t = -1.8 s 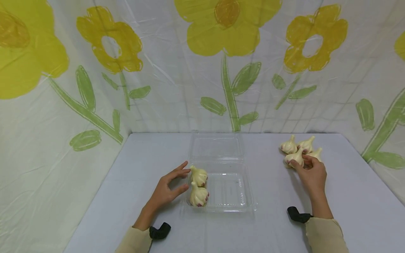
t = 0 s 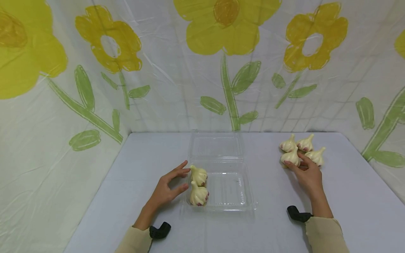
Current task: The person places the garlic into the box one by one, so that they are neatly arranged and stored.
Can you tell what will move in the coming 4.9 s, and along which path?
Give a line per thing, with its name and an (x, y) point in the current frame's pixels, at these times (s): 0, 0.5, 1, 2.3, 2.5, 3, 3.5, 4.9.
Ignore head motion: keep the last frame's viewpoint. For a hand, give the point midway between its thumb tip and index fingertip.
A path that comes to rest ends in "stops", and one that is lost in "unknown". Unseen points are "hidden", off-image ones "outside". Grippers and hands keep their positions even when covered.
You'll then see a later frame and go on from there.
white garlic bulb: (290, 158) (289, 158) (287, 157) (274, 153) (271, 153) (264, 153) (257, 152) (236, 163)
right hand: (291, 157) (290, 157) (288, 156) (274, 153) (272, 152) (265, 153) (258, 153) (236, 164)

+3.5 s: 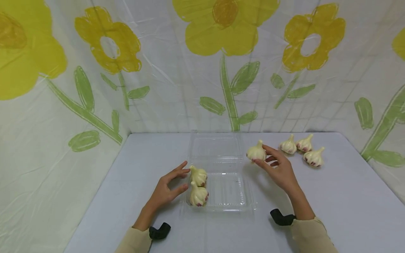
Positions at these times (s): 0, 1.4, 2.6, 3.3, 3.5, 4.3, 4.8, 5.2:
white garlic bulb: (256, 153) (235, 163) (220, 175) (220, 177) (219, 178) stops
right hand: (257, 153) (235, 164) (220, 176) (219, 178) (217, 179) stops

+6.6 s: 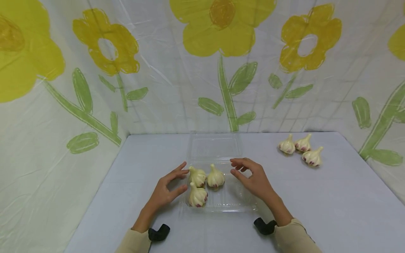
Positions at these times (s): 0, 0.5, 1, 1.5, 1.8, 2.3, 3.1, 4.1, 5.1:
white garlic bulb: (311, 157) (311, 157) (311, 157) (311, 157) (311, 157) (311, 157) (313, 157) (313, 158) (303, 155)
right hand: (228, 167) (245, 158) (266, 152) (290, 152) (306, 154) (316, 160) (315, 160) (313, 158) (302, 156)

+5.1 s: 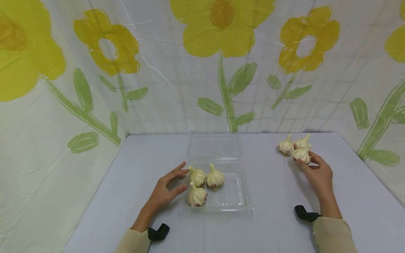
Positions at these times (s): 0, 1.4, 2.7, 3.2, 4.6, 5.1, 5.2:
white garlic bulb: (301, 155) (265, 153) (238, 166) (228, 175) (217, 193) stops
right hand: (301, 156) (266, 155) (239, 167) (229, 176) (218, 194) stops

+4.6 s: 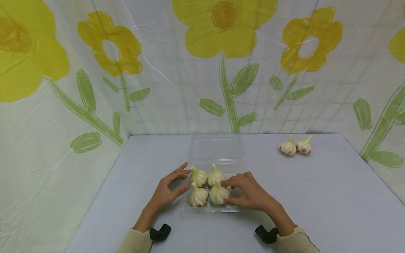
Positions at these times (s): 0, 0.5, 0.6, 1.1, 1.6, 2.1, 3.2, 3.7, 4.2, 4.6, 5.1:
right hand: (219, 194) (218, 197) (218, 197) (218, 197) (218, 196) (219, 195) (237, 169) (250, 163) (259, 161) (265, 160) (276, 159)

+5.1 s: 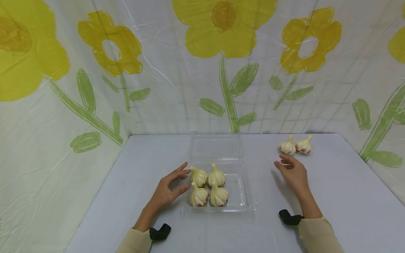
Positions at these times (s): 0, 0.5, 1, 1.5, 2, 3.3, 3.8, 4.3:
white garlic bulb: (288, 147) (288, 147) (288, 147) (288, 147) (287, 146) (285, 150) (281, 152) (271, 153)
right hand: (275, 159) (282, 158) (287, 155) (289, 148) (286, 145) (283, 149) (279, 150) (270, 153)

